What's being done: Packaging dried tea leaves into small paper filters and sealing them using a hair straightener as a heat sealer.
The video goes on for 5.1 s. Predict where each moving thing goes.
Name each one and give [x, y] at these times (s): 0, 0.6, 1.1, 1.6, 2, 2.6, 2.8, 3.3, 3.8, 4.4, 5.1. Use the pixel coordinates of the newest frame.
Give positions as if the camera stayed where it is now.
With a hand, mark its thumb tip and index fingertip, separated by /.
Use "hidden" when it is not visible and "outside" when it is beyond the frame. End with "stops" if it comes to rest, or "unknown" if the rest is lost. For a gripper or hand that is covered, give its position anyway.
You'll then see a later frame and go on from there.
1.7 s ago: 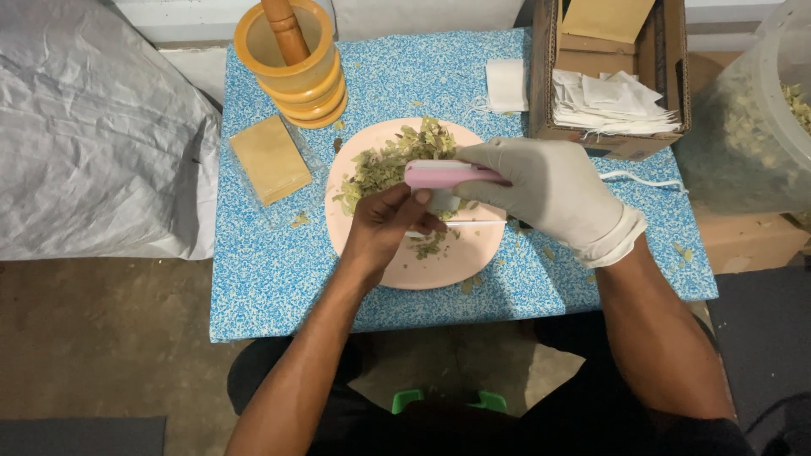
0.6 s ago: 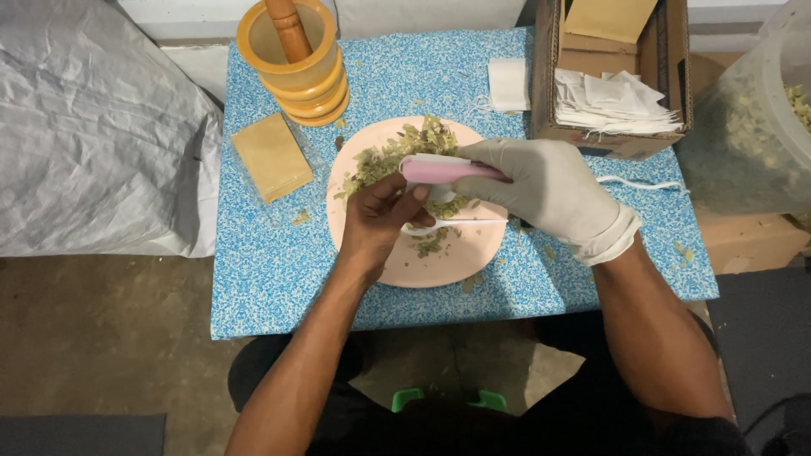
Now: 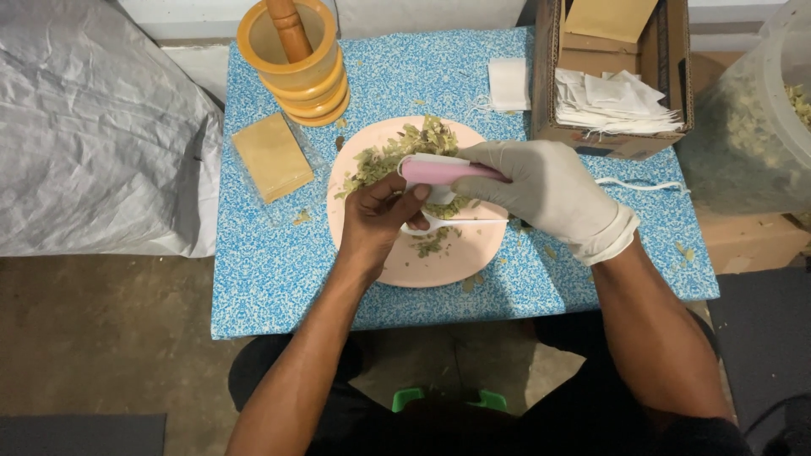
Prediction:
right hand: [456, 189]/[460, 160] [453, 184]/[455, 168] [451, 185]/[455, 176] [448, 186]/[454, 175] [450, 186]/[455, 170] [451, 191]/[457, 163] [452, 192]/[456, 160] [453, 189]/[460, 151] [455, 186]/[458, 147] [454, 180]/[452, 142] [454, 177]/[454, 140]

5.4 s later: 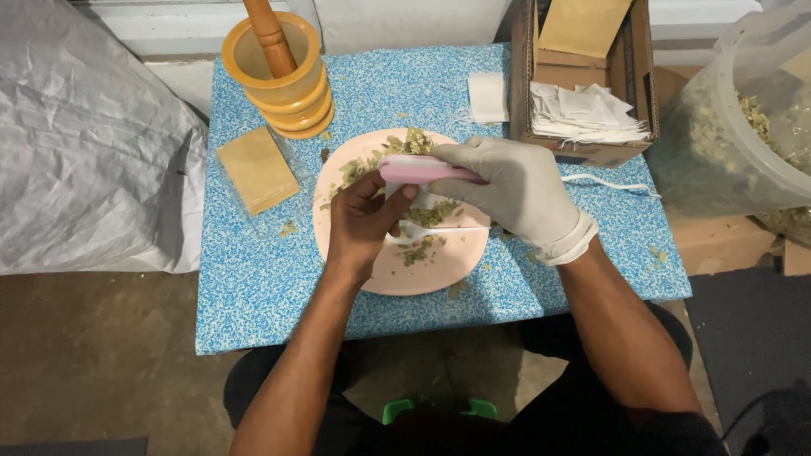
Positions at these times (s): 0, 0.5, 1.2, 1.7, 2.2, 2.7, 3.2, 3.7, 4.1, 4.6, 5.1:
pink hair straightener: [442, 171] [441, 169] [438, 168] [436, 169] [433, 169] [434, 172] [441, 179] [443, 183] [445, 185] [462, 183] [593, 171]
white paper tea filter bag: [408, 191] [406, 190] [402, 188] [402, 188] [400, 187] [400, 190] [404, 193] [405, 196] [408, 197] [408, 190] [396, 177]
left hand: [412, 188]/[409, 178] [412, 187]/[410, 177] [404, 185]/[402, 179] [407, 184]/[402, 184] [403, 185]/[402, 185] [403, 185]/[403, 180] [410, 190]/[406, 192] [412, 194]/[403, 204] [414, 193]/[404, 202] [411, 193]/[405, 198] [391, 182]/[388, 180]
right hand: [434, 185]/[434, 149] [431, 186]/[431, 150] [430, 187]/[428, 148] [431, 189]/[431, 150] [428, 185]/[428, 149] [428, 186]/[429, 152] [433, 188]/[433, 156] [436, 195]/[434, 164] [436, 197]/[434, 167] [452, 197]/[447, 158] [569, 188]/[579, 151]

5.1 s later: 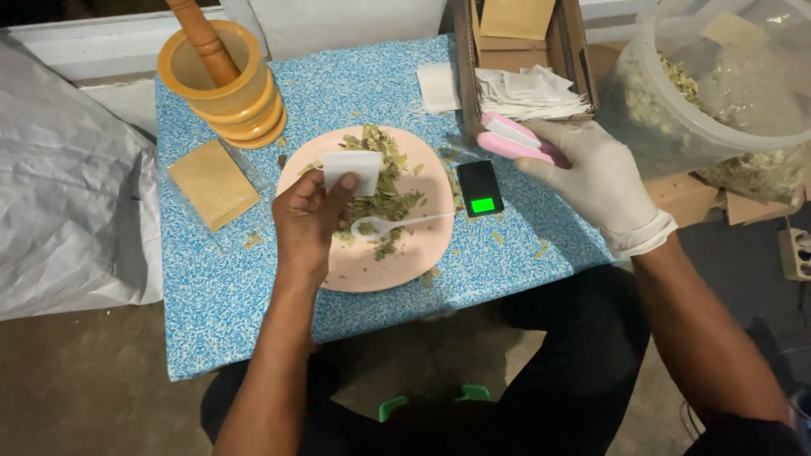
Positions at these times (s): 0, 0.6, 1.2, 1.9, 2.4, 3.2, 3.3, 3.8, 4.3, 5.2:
pink hair straightener: [536, 146] [560, 184] [557, 186] [562, 189] stops
white paper tea filter bag: [352, 174] [346, 171] [347, 171] [370, 183] [378, 195] [379, 193] [378, 194] [383, 192] [508, 59] [504, 91]
left hand: [348, 179]/[345, 178] [345, 174]/[346, 173] [346, 177]/[347, 175] [369, 193]/[373, 191] [385, 206]/[388, 184] [384, 205]/[389, 191] [383, 205]/[387, 188] [388, 201]/[385, 185] [328, 169]/[344, 160] [329, 171]/[341, 161]
right hand: [519, 165]/[524, 129] [540, 201]/[552, 171] [540, 205]/[554, 168] [467, 176]/[456, 153] [373, 201]/[361, 197] [372, 203]/[366, 189] [368, 203]/[371, 198] [385, 182]/[383, 171] [528, 45]/[520, 27] [500, 114]/[499, 106]

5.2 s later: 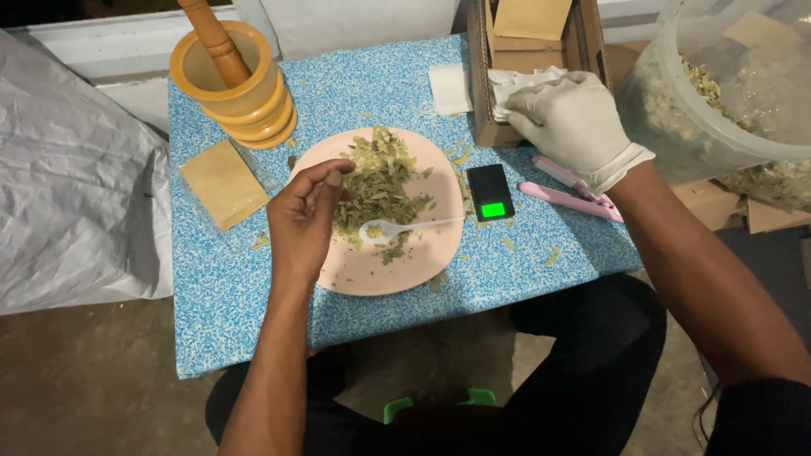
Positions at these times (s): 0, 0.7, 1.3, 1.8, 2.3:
left hand: [337, 174]/[349, 163] [354, 193]/[367, 180] [379, 254]/[359, 211] [385, 255]/[370, 211] [380, 257]/[366, 213]
right hand: [513, 115]/[511, 107] [421, 155]/[413, 131] [406, 238]/[398, 214] [388, 241]/[377, 218] [392, 206]/[389, 192]

